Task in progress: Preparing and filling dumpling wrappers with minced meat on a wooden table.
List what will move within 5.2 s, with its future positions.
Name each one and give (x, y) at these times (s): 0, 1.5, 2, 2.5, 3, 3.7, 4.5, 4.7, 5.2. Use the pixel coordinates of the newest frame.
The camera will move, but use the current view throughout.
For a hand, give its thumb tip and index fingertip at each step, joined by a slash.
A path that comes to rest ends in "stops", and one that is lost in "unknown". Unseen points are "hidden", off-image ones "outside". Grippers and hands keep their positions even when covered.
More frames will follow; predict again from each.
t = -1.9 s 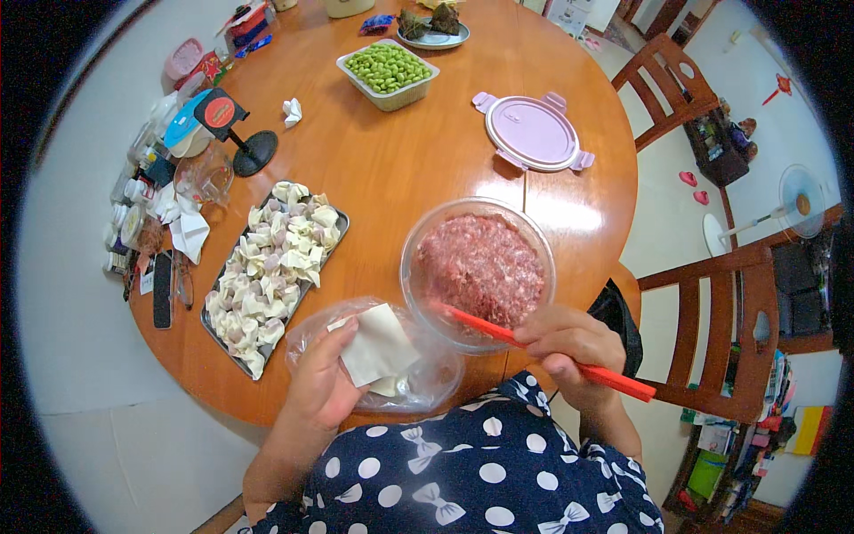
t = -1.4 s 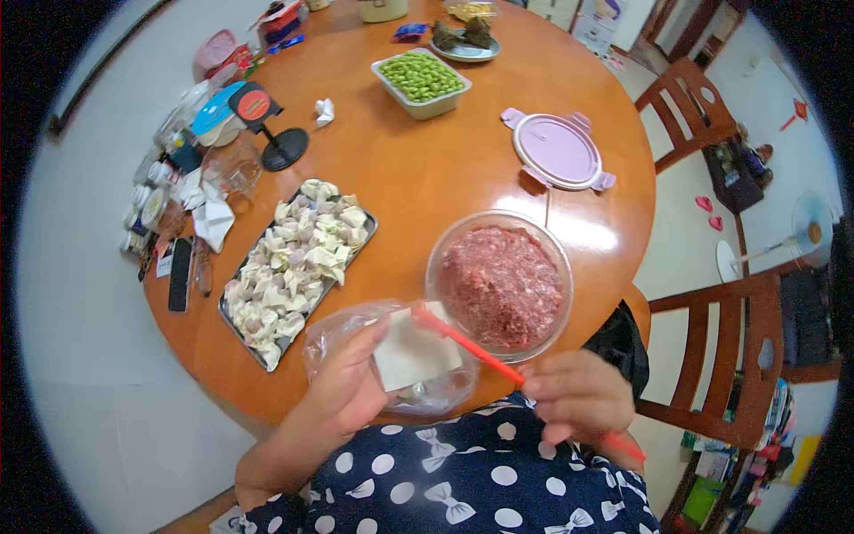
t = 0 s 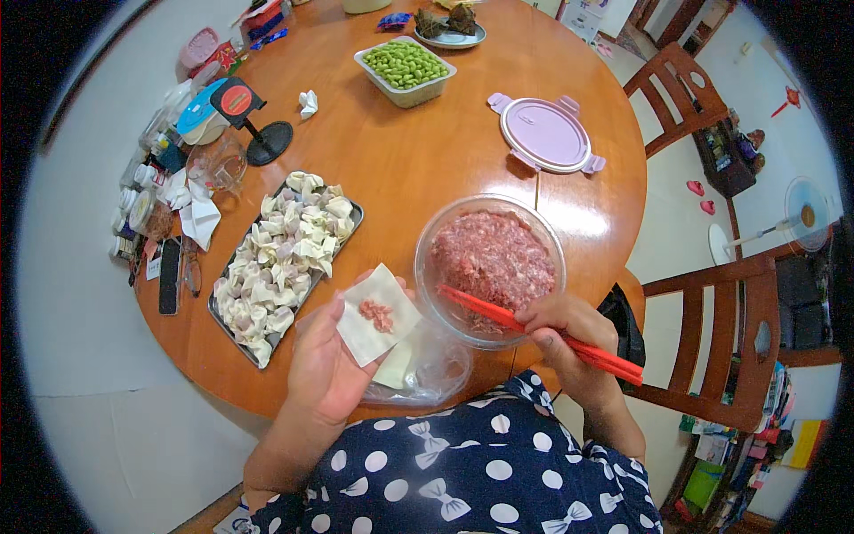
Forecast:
red chopsticks: (540, 332) (522, 384) (522, 385) (504, 392) (447, 418) (527, 340) (541, 329) (560, 324) (533, 348)
square dumpling wrapper: (376, 315) (386, 337) (377, 333) (375, 324) hidden hidden hidden hidden hidden
square dumpling wrapper: hidden hidden hidden hidden (396, 341) (396, 341) (394, 344) (355, 321) (363, 336)
left hand: (336, 293)/(380, 275) (395, 336)/(405, 304) (380, 327)/(384, 289) (362, 292)/(376, 276) (289, 292)/(309, 294) (381, 379)/(384, 356) (377, 364)/(373, 358) (330, 326)/(337, 325) (341, 317)/(366, 299)
right hand: (527, 337)/(531, 329) (520, 423)/(519, 390) (541, 429)/(530, 395) (513, 453)/(512, 409) (461, 477)/(447, 445) (595, 391)/(554, 358) (612, 377)/(569, 347) (632, 369)/(589, 339) (520, 379)/(530, 349)

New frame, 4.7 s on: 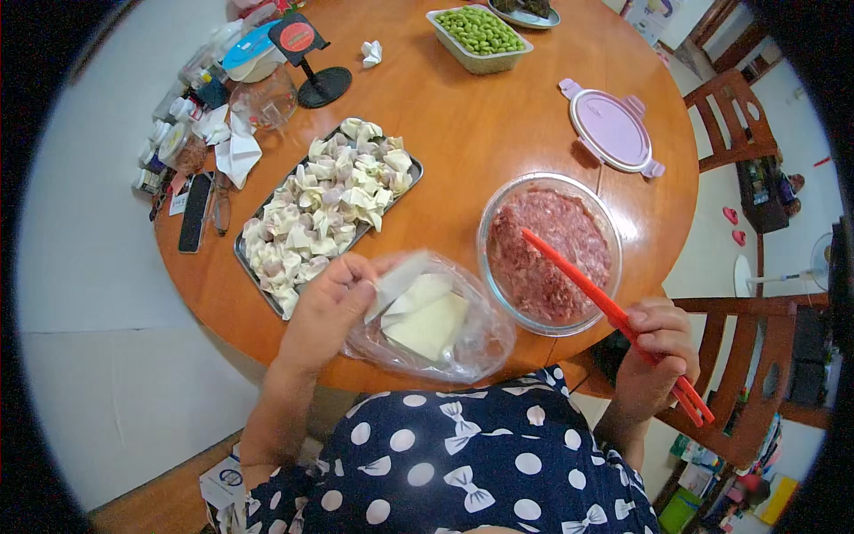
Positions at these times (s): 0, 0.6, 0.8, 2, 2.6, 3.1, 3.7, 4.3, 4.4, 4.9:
red chopsticks: (619, 320) (587, 340) (570, 345) (597, 349) (589, 349) (599, 324) (533, 366) (576, 352) (575, 358) (575, 374)
square dumpling wrapper: (398, 282) (405, 299) (413, 296) (420, 299) (419, 300) (421, 299) (448, 288) (431, 300) (428, 309) (418, 290)
left hand: (373, 283)/(381, 283) (389, 275)/(416, 260) (395, 270)/(423, 259) (402, 271)/(432, 263) (402, 271)/(431, 263) (400, 269)/(430, 261) (420, 256)/(469, 254) (406, 249)/(454, 254) (415, 260)/(454, 262) (423, 289)/(433, 248)
right hand: (681, 377)/(642, 341) (570, 369)/(584, 340) (543, 359)/(561, 340) (571, 356)/(587, 336) (562, 348)/(576, 337) (607, 313)/(596, 317) (536, 418)/(542, 401) (599, 382)/(579, 364) (596, 386)/(577, 369) (610, 444)/(589, 401)

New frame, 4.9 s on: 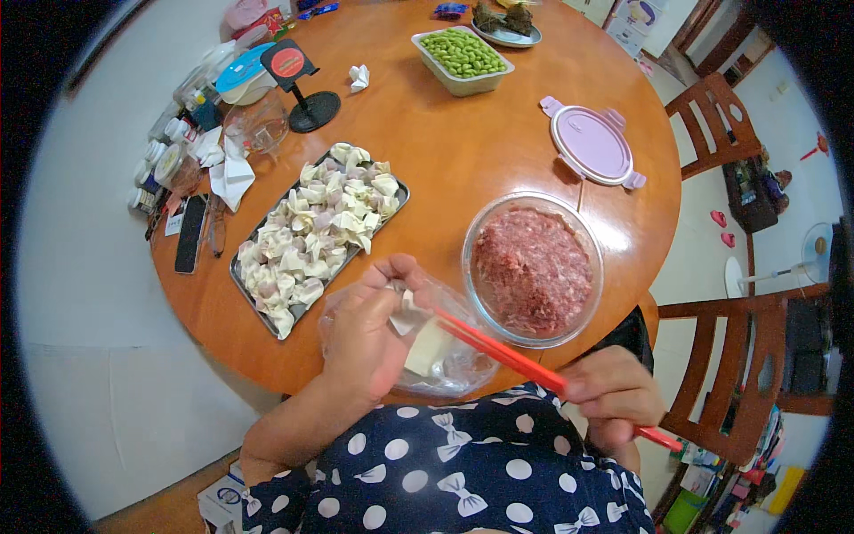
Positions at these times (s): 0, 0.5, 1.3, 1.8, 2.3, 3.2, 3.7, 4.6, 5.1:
red chopsticks: (558, 382) (550, 380) (498, 411) (527, 368) (558, 339) (560, 328) (556, 321) (556, 301) (553, 301)
square dumpling wrapper: (407, 310) (417, 314) (291, 278) (239, 262) hidden hidden hidden hidden hidden
square dumpling wrapper: hidden hidden hidden (412, 332) (412, 332) (401, 288) (415, 299) (420, 314) (420, 321)
left hand: (411, 308)/(419, 269) (425, 298)/(437, 268) (379, 261)/(398, 279) (210, 245)/(244, 234) (403, 349)/(399, 323) (375, 288)/(386, 267) (401, 300)/(410, 290) (391, 284)/(441, 266) (386, 283)/(431, 263)
right hand: (596, 446)/(573, 407) (559, 420)/(554, 392) (487, 454)/(484, 422) (567, 437)/(537, 391) (618, 397)/(578, 361) (644, 345)/(598, 339) (627, 316)/(600, 315) (624, 296)/(587, 303) (621, 290)/(591, 292)

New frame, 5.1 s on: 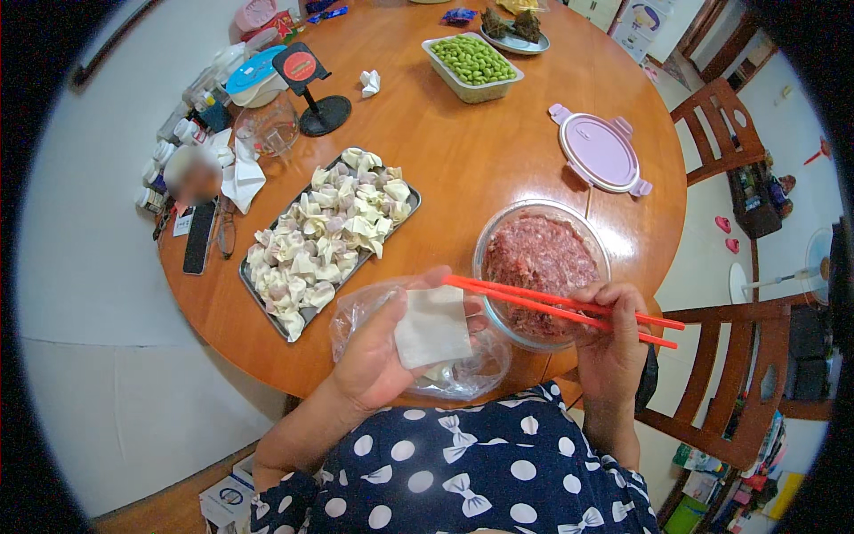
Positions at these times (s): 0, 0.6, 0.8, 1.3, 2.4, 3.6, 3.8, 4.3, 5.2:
red chopsticks: (563, 307) (562, 319) (551, 354) (617, 328) (561, 355) (578, 349) (598, 340) (570, 335) (587, 381)
square dumpling wrapper: (432, 326) (425, 292) (422, 310) (408, 309) (440, 331) (439, 331) (433, 327) (469, 324) (451, 319)
left hand: (399, 287)/(444, 268) (372, 275)/(445, 280) (357, 278)/(438, 282) (388, 295)/(405, 271) (426, 311)/(451, 296) (426, 311)/(453, 295) (412, 301)/(442, 293) (435, 285)/(489, 286) (464, 317)/(477, 297)
right hand: (630, 297)/(600, 299) (640, 310)/(607, 311) (612, 362)/(582, 355) (661, 348)/(632, 335) (536, 357)/(548, 346) (562, 348)/(564, 337) (604, 336)/(595, 333) (615, 321)/(598, 330) (579, 410)/(579, 387)

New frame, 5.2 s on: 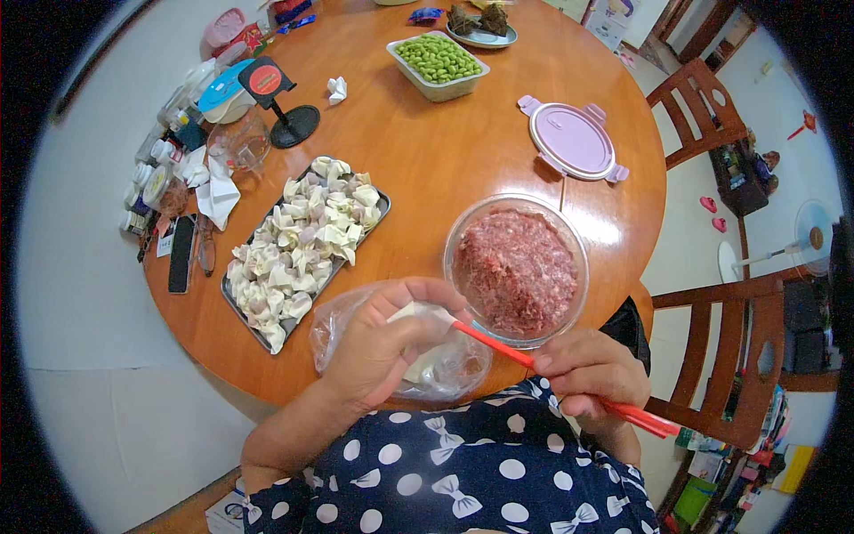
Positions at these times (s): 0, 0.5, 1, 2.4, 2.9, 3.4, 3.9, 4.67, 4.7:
red chopsticks: (563, 376) (563, 365) (537, 374) (494, 386) (541, 346) (548, 341) (554, 336) stops
square dumpling wrapper: (422, 322) (390, 316) (404, 318) hidden hidden hidden hidden hidden hidden
left hand: (436, 319)/(447, 298) (394, 317)/(385, 292) (405, 282)/(418, 297) (252, 271)/(279, 268) (328, 326)/(329, 310) (402, 374)/(405, 360) stops
right hand: (557, 407)/(556, 383) (618, 413)/(590, 389) (550, 422)/(539, 384) (500, 452)/(498, 421) (566, 395)/(553, 366) (586, 388)/(566, 360) (590, 379)/(572, 354) stops

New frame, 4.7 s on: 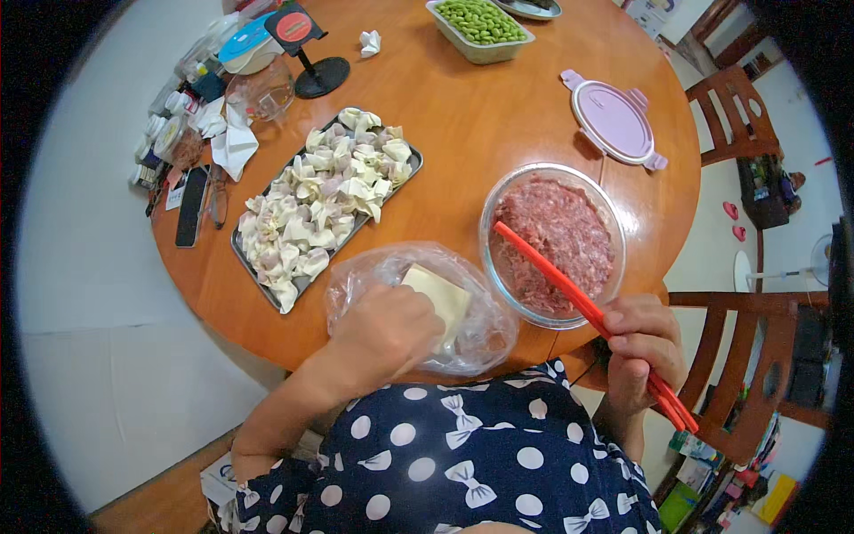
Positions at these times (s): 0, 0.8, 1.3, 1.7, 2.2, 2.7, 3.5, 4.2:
red chopsticks: (598, 320) (600, 319) (601, 318) (622, 318) (593, 325) (596, 339) (602, 329) (598, 304)
square dumpling wrapper: (438, 303) (438, 303) (433, 308) (370, 264) (423, 287) (413, 287) stops
left hand: (429, 342)/(429, 331) (428, 343)/(428, 332) (405, 315)/(403, 308) (329, 239)/(369, 234) (403, 256)/(440, 251) stops
right hand: (634, 376)/(614, 343) (638, 371)/(616, 340) (640, 368)/(618, 338) (660, 365)/(635, 333) (579, 351)/(593, 332) (575, 356)/(584, 338) (577, 334)/(588, 318) (585, 295)/(583, 290)

